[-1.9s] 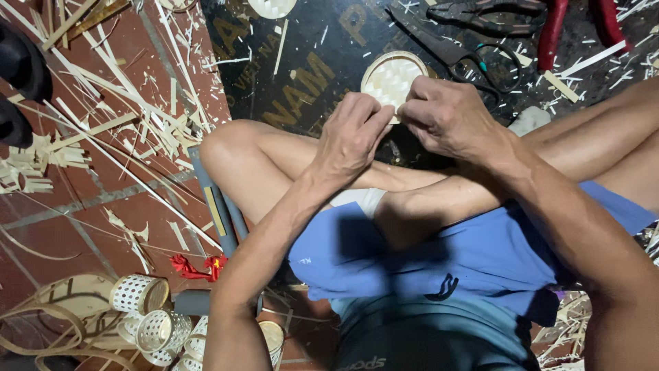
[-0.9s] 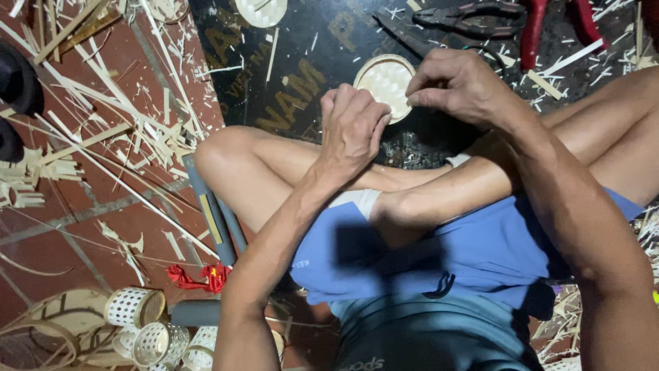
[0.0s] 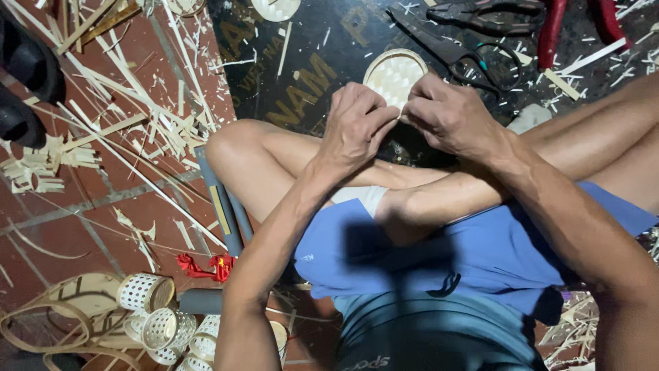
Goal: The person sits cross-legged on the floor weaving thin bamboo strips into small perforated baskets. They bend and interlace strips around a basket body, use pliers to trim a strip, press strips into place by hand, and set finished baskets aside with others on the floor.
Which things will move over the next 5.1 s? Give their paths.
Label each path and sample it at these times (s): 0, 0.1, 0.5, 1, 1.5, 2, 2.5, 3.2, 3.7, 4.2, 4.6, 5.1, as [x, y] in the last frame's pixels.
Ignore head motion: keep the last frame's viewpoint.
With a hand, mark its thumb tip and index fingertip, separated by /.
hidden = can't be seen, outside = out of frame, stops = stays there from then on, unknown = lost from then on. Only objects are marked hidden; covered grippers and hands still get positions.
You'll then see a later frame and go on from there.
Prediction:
small woven bamboo basket: [395, 83] [396, 77] [397, 62] [366, 114] [346, 143] [349, 138] [357, 134] [361, 132] [364, 134] [365, 134] [357, 131] [351, 130]
left hand: [394, 122]/[396, 112] [390, 121]/[393, 111] [394, 107]/[391, 103] [362, 150]/[363, 154] [349, 167]/[348, 166] [354, 166]/[356, 159] [362, 164]/[366, 159] [371, 168]/[374, 163] [348, 179]/[360, 170] [352, 179]/[360, 174] [348, 179]/[356, 173] [347, 181]/[359, 169]
right hand: [404, 120]/[409, 111] [407, 116]/[410, 106] [418, 109]/[416, 96] [393, 157]/[383, 149] [363, 167]/[364, 162] [365, 165]/[371, 164] [376, 163]/[387, 163] [397, 165]/[393, 158] [391, 168]/[386, 162] [396, 165]/[389, 158] [387, 162]/[390, 152] [381, 164]/[378, 156]

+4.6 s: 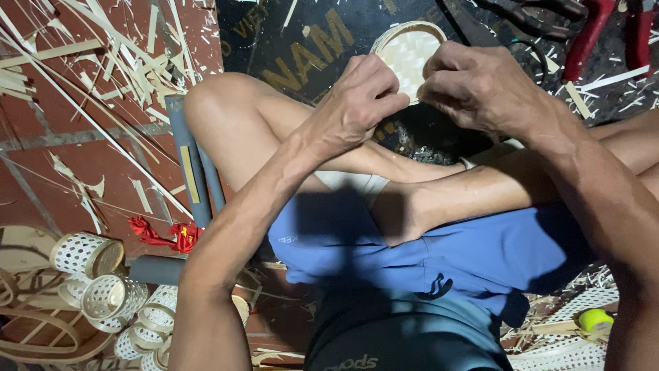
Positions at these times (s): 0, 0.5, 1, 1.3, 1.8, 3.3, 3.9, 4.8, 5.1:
small woven bamboo basket: [409, 62] [408, 57] [406, 60] [406, 60] [404, 73] [411, 72] [416, 68] [426, 59] [423, 49]
left hand: [391, 108]/[402, 102] [392, 108]/[408, 97] [392, 109]/[408, 98] [391, 111]/[405, 100] [390, 121]/[399, 15] [403, 48]/[414, 38] [405, 42]/[426, 24] [410, 32]/[420, 10] [409, 20]/outside
right hand: [426, 99]/[433, 89] [426, 97]/[428, 87] [434, 65]/[440, 28] [436, 67]/[442, 26] [436, 76]/[436, 39] [436, 74]/[430, 43] [439, 43]/[439, 45] [435, 29]/[446, 18] [429, 10]/[439, 1]

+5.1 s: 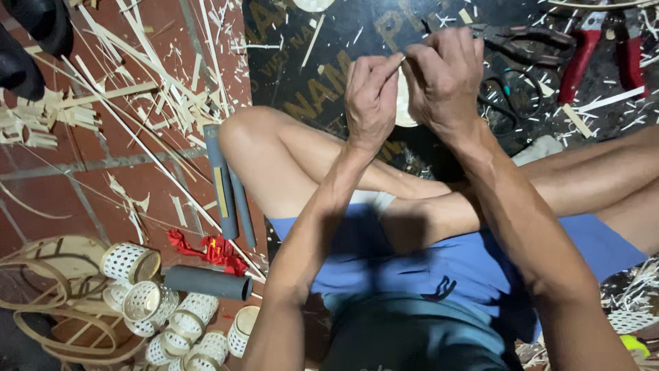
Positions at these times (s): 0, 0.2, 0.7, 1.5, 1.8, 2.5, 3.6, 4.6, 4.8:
small woven bamboo basket: [405, 93] [402, 91] [404, 95] [410, 87] [411, 86] [420, 81] [427, 71] stops
left hand: [392, 72]/[397, 55] [391, 68]/[396, 52] [394, 69]/[398, 54] [395, 75]/[396, 59] [398, 78]/[396, 55] [393, 73]/[411, 44] [414, 53]/[420, 33] [422, 38]/[426, 29] [422, 37]/[426, 29]
right hand: [408, 63]/[414, 58] [410, 62]/[413, 57] [412, 66]/[418, 66] [412, 70]/[431, 71] [410, 65]/[428, 65] [416, 56]/[427, 36] [441, 30]/[438, 32] [445, 52]/[439, 42] [438, 47]/[436, 42]

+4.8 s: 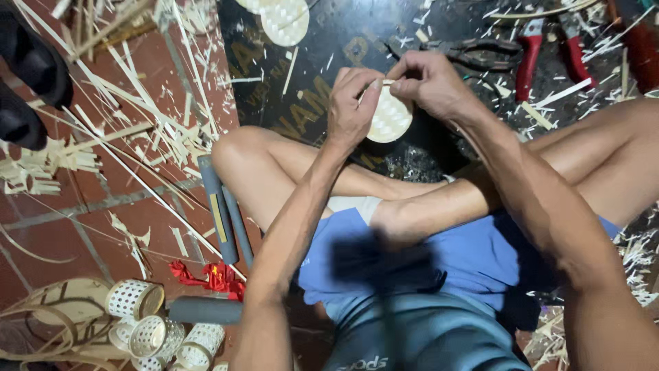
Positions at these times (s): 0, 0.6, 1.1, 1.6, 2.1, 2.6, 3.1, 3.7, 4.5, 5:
small woven bamboo basket: [386, 110] [391, 113] [392, 96] [393, 98] [390, 105] [379, 135] [394, 134] [409, 173] [436, 173] [437, 171]
left hand: [377, 83]/[379, 77] [375, 126]/[364, 96] [364, 124]/[358, 104] [375, 121]/[361, 96] [373, 129]/[360, 102] [370, 175]/[354, 161] [348, 163]/[344, 151] [394, 181]/[394, 165] [427, 196]/[422, 181] [433, 190]/[435, 184]
right hand: [391, 88]/[390, 85] [409, 117]/[416, 101] [431, 85]/[427, 69] [420, 82]/[417, 80] [413, 109]/[411, 90] [410, 151]/[415, 130] [399, 132]/[409, 128] [425, 155]/[422, 149] [450, 196]/[463, 184] [445, 196]/[463, 185]

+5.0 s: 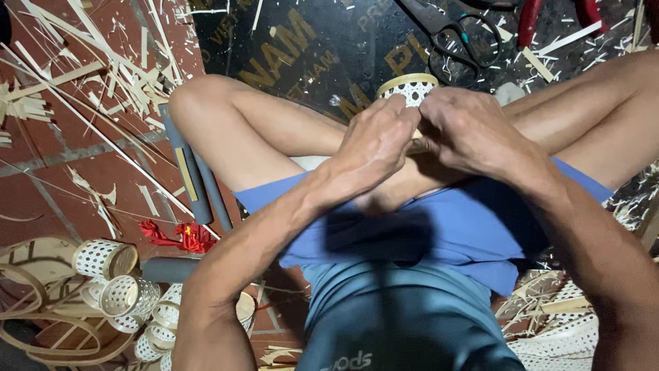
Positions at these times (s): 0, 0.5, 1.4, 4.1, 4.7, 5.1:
small woven bamboo basket: [409, 108] [399, 119] [397, 112] [384, 58] [384, 58] [401, 79]
gray pipe with yellow strip: [185, 165] [185, 165] [185, 165] [155, 145] [539, 58] [546, 47]
left hand: [404, 130]/[406, 124] [391, 130]/[378, 116] [380, 131]/[375, 94] [195, 154]/[172, 150] [369, 53]/[352, 16] [384, 79]/[377, 51]
right hand: [417, 138]/[436, 123] [419, 127]/[426, 111] [420, 109]/[429, 106] unknown

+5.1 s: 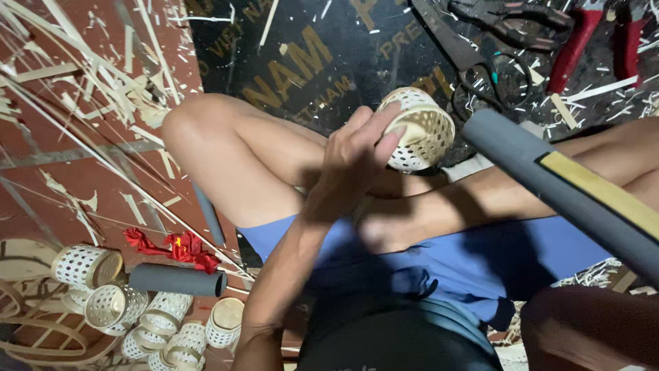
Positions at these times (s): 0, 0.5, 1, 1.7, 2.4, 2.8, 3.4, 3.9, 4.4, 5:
small woven bamboo basket: [415, 129] [428, 122] [430, 128] [436, 140] [442, 138] [448, 142] [446, 156] [451, 147] [449, 148] [454, 142]
gray pipe with yellow strip: [587, 196] [509, 194] [492, 190] [548, 206] [525, 203] [529, 211] [567, 251] [540, 237] [560, 249] [526, 230]
left hand: [398, 132]/[393, 102] [442, 151]/[412, 94] [447, 155]/[408, 93] [448, 178]/[426, 107] [433, 146]/[423, 104] [454, 153]/[428, 104] [446, 189]/[448, 111] [439, 155]/[446, 112] [444, 198]/[455, 115] [435, 187]/[449, 118]
right hand: [591, 325]/[561, 271] [600, 308]/[567, 271] [563, 221]/[508, 204] outside/[603, 265] [587, 257]/[536, 245] [595, 259]/[538, 236] outside/[581, 319] [607, 259]/[532, 238] outside/[573, 280] [629, 285]/[545, 243]

